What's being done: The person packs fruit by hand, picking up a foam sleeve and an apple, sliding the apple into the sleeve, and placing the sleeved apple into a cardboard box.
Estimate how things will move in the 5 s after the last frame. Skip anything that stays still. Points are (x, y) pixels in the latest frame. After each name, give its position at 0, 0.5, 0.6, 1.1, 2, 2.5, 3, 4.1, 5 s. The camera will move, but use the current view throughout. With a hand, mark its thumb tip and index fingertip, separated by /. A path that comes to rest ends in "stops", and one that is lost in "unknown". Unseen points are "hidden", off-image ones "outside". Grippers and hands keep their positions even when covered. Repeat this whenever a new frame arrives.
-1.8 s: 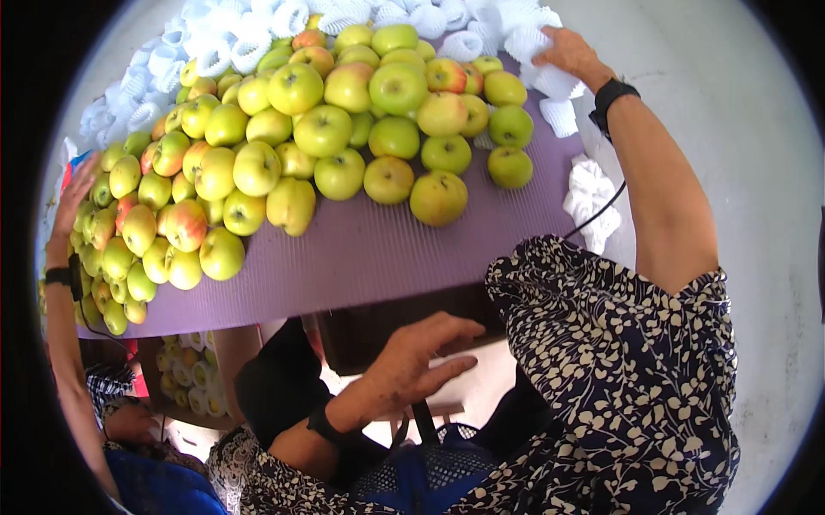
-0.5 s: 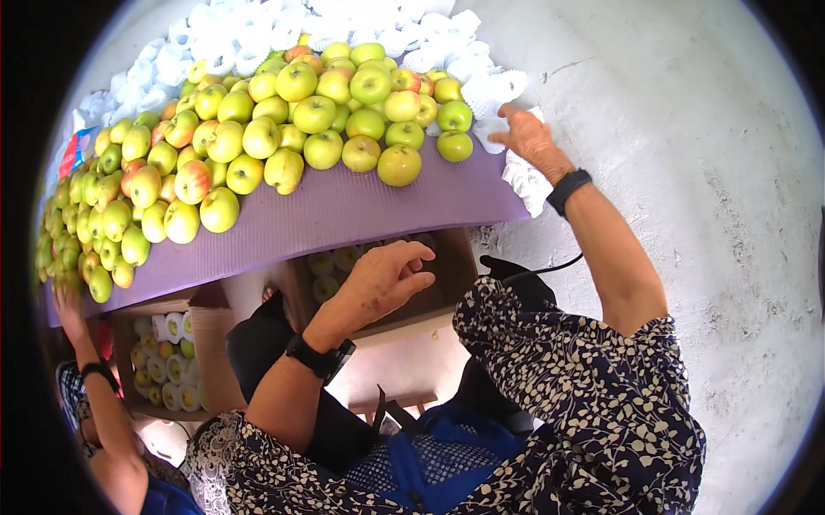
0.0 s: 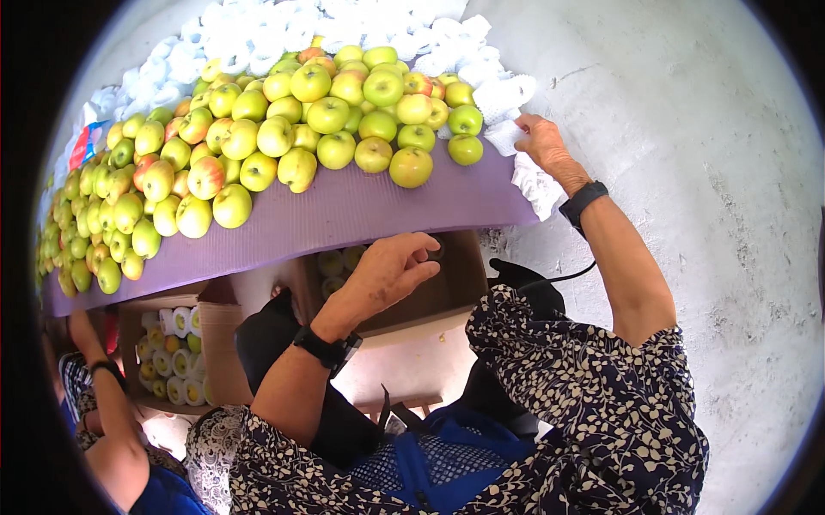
white foam net sleeve: (507, 135) (487, 217) (498, 226) (415, 158) (395, 215) (374, 195) (375, 198) (386, 166) (377, 170)
left hand: (434, 269)/(433, 249) (438, 226)/(434, 214) (461, 236)/(454, 225) (381, 178)/(373, 181) (375, 192)/(380, 184) (343, 178)/(359, 173) (352, 176)/(363, 172) (369, 184)/(375, 173) (353, 180)/(353, 162)
right hand: (518, 146)/(515, 123) (517, 210)/(488, 190) (522, 229)/(497, 207) (404, 195)/(397, 135) (401, 222)/(385, 163) (403, 190)/(392, 168) (408, 167)/(394, 165) (410, 173)/(393, 168) (392, 174)/(385, 148)

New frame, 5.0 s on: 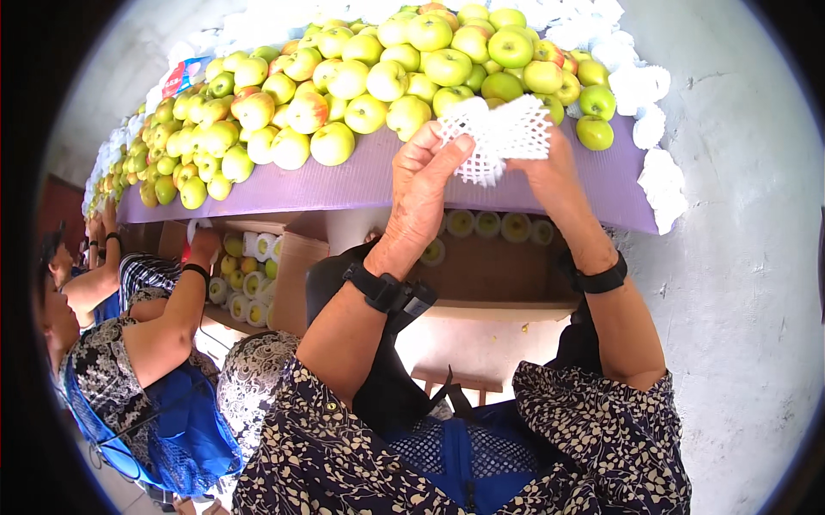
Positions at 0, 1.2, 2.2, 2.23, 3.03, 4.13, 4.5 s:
white foam net sleeve: (494, 136) (506, 158) (492, 152) (490, 152) (478, 184) (484, 149) (470, 157)
left hand: (464, 138)/(466, 120) (457, 135)/(453, 143) (479, 146)/(467, 121) (478, 143)/(465, 119) (474, 139)/(500, 139) (468, 83)/(486, 100) (447, 91)/(464, 106)
right hand: (510, 143)/(505, 113) (518, 143)/(527, 128) (492, 167)/(490, 134) (493, 168)/(491, 135) (486, 201)/(467, 177) (482, 187)/(470, 199) (471, 197)/(464, 211)

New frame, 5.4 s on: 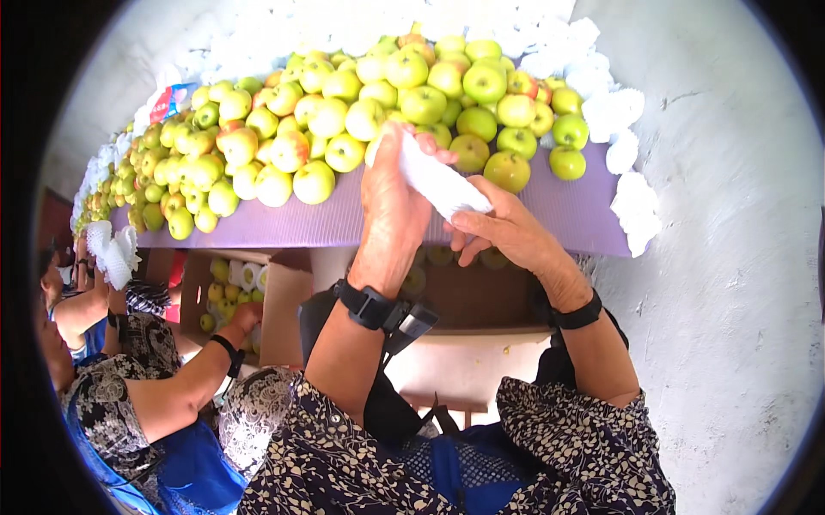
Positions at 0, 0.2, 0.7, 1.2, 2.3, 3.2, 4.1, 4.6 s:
white foam net sleeve: (438, 178) (437, 168) (473, 187) (472, 198) (462, 258) (475, 185) (455, 155) (479, 163)
yellow-green apple: (507, 171) (507, 171) (507, 171) (507, 171) (507, 171) (507, 171) (564, 185) (535, 196)
left hand: (394, 123)/(414, 134) (379, 122)/(404, 120) (489, 198)/(486, 153) (482, 194)/(484, 178) (455, 239)/(455, 222) (430, 162)/(426, 154) (408, 142)/(413, 135) (456, 153)/(450, 139)
right hand: (457, 213)/(450, 203) (468, 195)/(462, 167) (496, 196)/(488, 184) (509, 170)/(487, 175) (490, 225)/(469, 225) (510, 178)/(528, 159) (577, 204)/(546, 158) (555, 216)/(517, 172)

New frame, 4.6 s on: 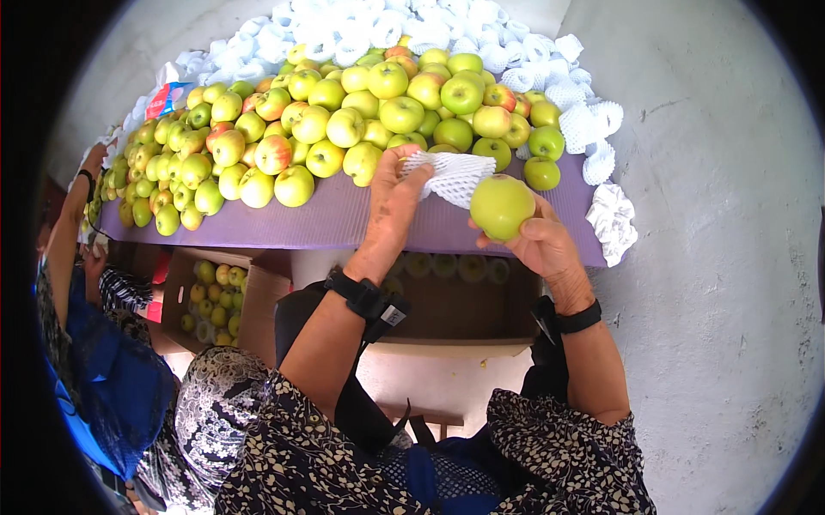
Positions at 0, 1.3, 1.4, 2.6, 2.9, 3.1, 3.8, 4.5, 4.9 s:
white foam net sleeve: (451, 176) (454, 185) (454, 185) (449, 187) (462, 175) (463, 178) (457, 187) (479, 173) (475, 188)
yellow-green apple: (501, 206) (491, 191) (493, 188) (528, 171) (473, 224) (480, 221) (491, 189) (487, 186) (481, 199)
left hand: (429, 166)/(424, 152) (440, 169)/(453, 183) (441, 170)/(455, 184) (452, 181)/(444, 168) (475, 185)/(462, 156) (477, 191)/(462, 156) (452, 184)/(452, 175) (484, 192)/(463, 158) (484, 203)/(476, 176)
right hand: (521, 226)/(486, 184) (520, 190)/(484, 164) (524, 186)/(485, 163) (527, 196)/(523, 147) (477, 258)/(477, 182) (489, 252)/(474, 187) (493, 211)/(492, 176) (489, 209)/(506, 157) (484, 222)/(486, 179)

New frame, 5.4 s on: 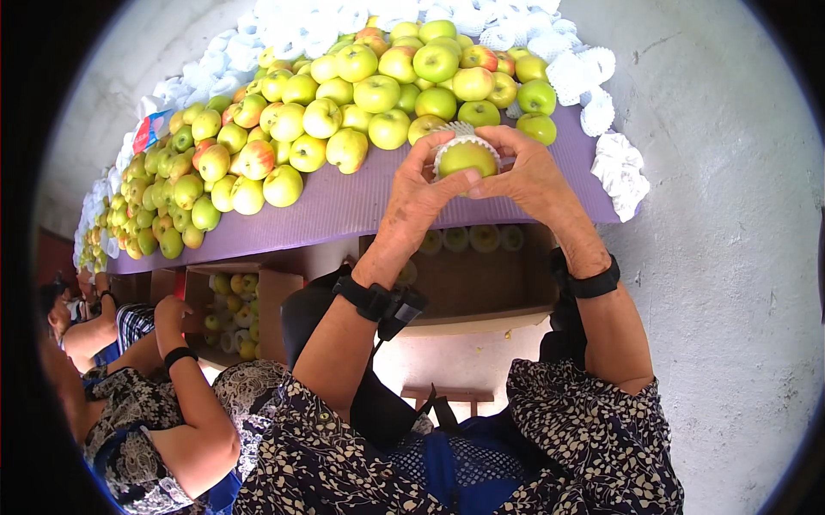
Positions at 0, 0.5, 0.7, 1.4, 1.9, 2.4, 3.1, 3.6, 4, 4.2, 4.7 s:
white foam net sleeve: (464, 149) (453, 144) (461, 145) (458, 155) (455, 155) (454, 143) (440, 147) (436, 138) (429, 144) (421, 141) (417, 137)
yellow-green apple: (467, 164) (452, 157) (461, 157) (460, 157) (459, 158) (465, 150) (444, 160) (440, 152) (439, 155) (433, 158) (427, 161)
left hand: (473, 170)/(460, 138) (454, 155)/(442, 140) (454, 152)/(444, 140) (421, 138)/(434, 144) (415, 147)/(411, 154) (404, 133)/(410, 147) (395, 135)/(444, 134) (387, 134)/(443, 128) (387, 132)/(440, 128) (379, 134)/(436, 125) (372, 136)/(432, 127)
right hand: (472, 191)/(476, 145) (462, 177)/(482, 124) (453, 185)/(465, 134) (461, 163)/(460, 134) (459, 164)/(462, 129) (464, 158)/(467, 123) (445, 179)/(460, 122) (442, 175)/(457, 124) (449, 175)/(454, 121) (446, 178)/(445, 121) (442, 182)/(439, 135)

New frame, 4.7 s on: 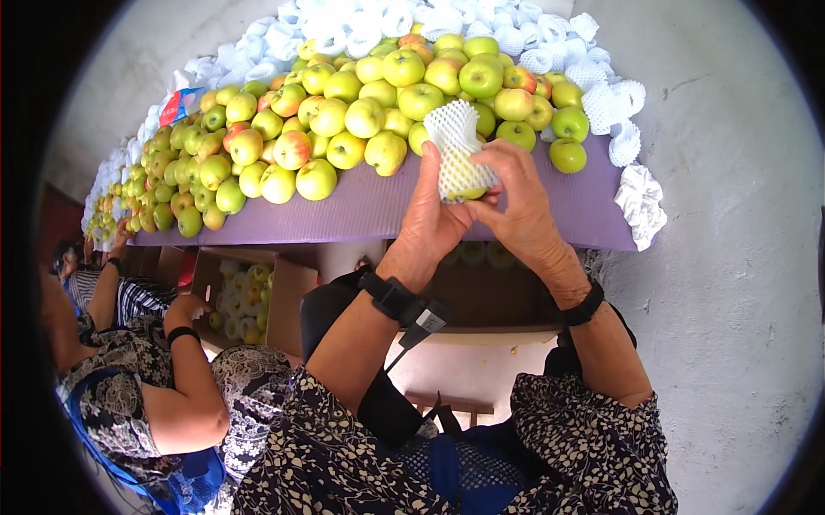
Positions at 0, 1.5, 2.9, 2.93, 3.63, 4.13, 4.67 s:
white foam net sleeve: (459, 149) (493, 145) (462, 149) (462, 150) (461, 168) stops
yellow-green apple: (465, 174) (495, 168) (464, 174) (464, 175) (458, 179) (438, 172) (448, 174)
left hand: (416, 143)/(472, 142) (507, 202)/(462, 127) (408, 144)/(475, 128) (408, 145)/(474, 129) (406, 147)/(457, 138) (381, 146)/(434, 147) (399, 148)/(440, 150)
right hand: (478, 196)/(482, 151) (501, 154)/(517, 139) (442, 215)/(501, 129) (442, 216)/(500, 130) (438, 225)/(478, 149) (470, 194)/(514, 127) (457, 201)/(467, 183)

